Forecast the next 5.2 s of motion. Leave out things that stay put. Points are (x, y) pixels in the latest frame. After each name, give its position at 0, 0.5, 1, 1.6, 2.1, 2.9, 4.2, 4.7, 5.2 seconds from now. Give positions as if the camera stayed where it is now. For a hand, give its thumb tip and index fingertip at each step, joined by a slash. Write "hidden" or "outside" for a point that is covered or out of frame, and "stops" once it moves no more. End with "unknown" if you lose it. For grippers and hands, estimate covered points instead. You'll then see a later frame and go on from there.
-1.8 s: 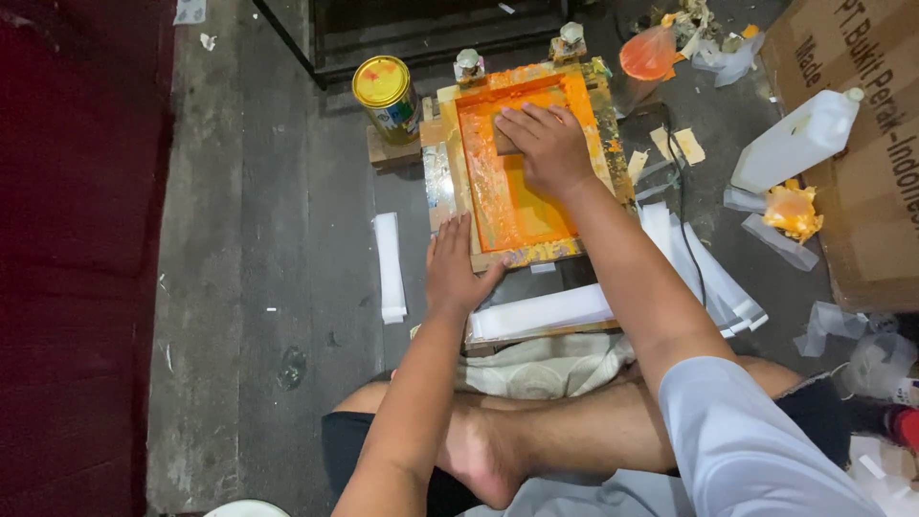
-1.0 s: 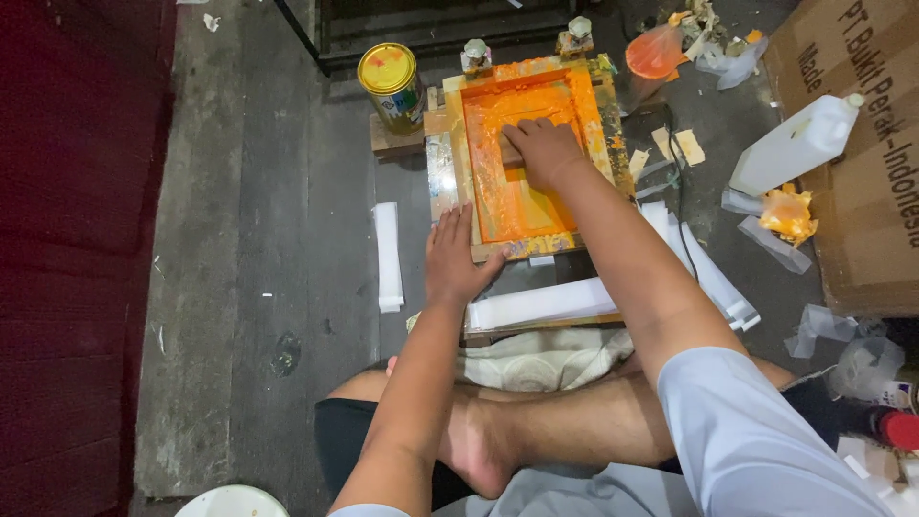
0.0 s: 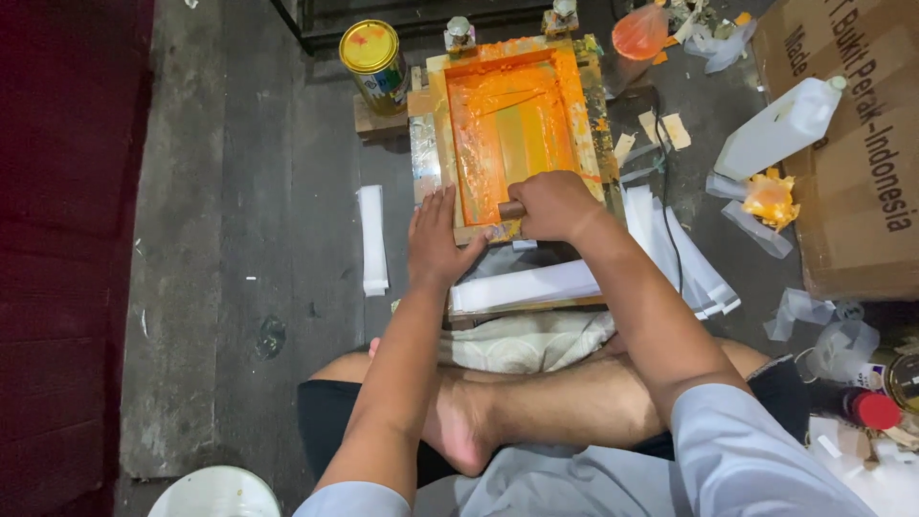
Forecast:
wooden squeegee: (523, 208) (522, 155) (512, 149) (509, 159) (519, 210) (502, 128) (509, 142) (510, 150) (528, 202)
right hand: (531, 223)/(521, 207) (529, 170)/(508, 124) (509, 166)/(497, 131) (503, 177)/(493, 139) (523, 228)/(518, 216) (507, 139)/(492, 119) (510, 151)/(505, 145) (515, 164)/(495, 137) (534, 215)/(533, 209)

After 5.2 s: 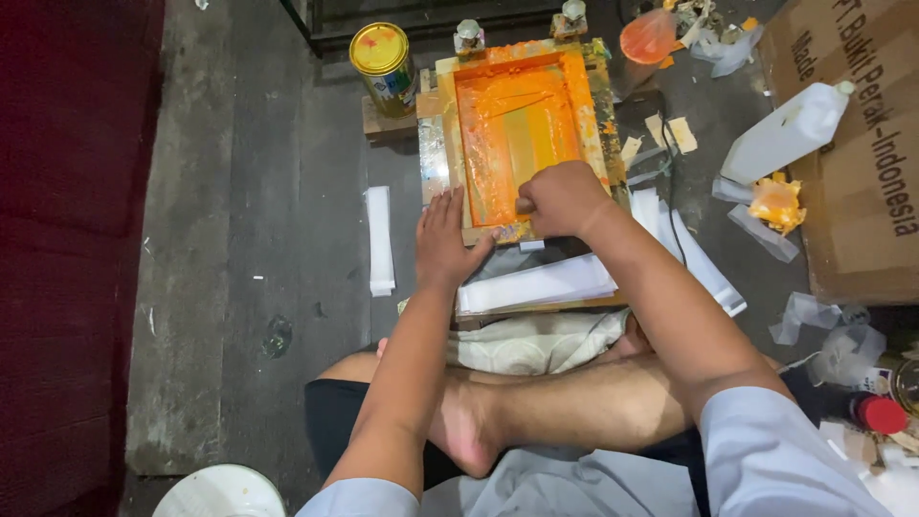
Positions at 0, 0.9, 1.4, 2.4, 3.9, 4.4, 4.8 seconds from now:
wooden squeegee: (538, 204) (518, 156) (533, 193) (527, 196) (568, 229) (609, 199) (605, 205)
left hand: (500, 233)/(461, 186) (499, 232)/(458, 187) (500, 233)/(460, 187) (499, 231)/(459, 185) (497, 240)/(458, 186) (494, 255)/(453, 191) (490, 250)/(451, 191)
right hand: (545, 217)/(543, 212) (531, 171)/(509, 143) (547, 203)/(531, 196) (538, 213)/(520, 194) (574, 241)/(544, 210) (600, 224)/(583, 185) (586, 240)/(578, 192)

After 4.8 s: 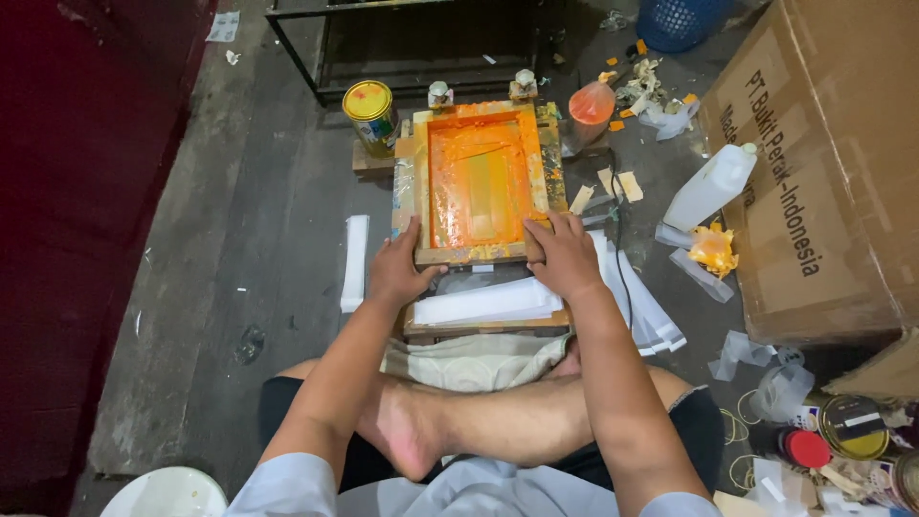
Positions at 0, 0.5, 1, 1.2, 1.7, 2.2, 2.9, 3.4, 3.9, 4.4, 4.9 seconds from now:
wooden squeegee: (544, 234) (556, 195) (559, 190) (558, 190) (557, 192) (552, 211) (554, 232) stops
translucent white strip: (482, 267) (482, 267) (486, 248) (485, 249) (483, 248) (480, 262) (485, 252) (504, 257) (496, 255) (481, 259) (445, 253)
left hand: (445, 268)/(415, 215) (437, 234)/(412, 230) (490, 284)/(488, 257) (482, 282)/(486, 259) (469, 270)/(481, 263) (429, 249)/(431, 244) (424, 249)/(425, 243) (441, 265)/(437, 261) (442, 270)/(433, 267) (422, 270)/(420, 266) (506, 260)/(498, 215)
right hand: (532, 266)/(526, 224) (539, 228)/(542, 197) (538, 221)/(548, 192) (537, 221)/(546, 194) (537, 226)/(545, 194) (536, 242)/(536, 208) (541, 248)/(533, 226) (462, 283)/(469, 274) (498, 260)/(502, 261) (537, 258)/(541, 254) (505, 256)/(511, 255)

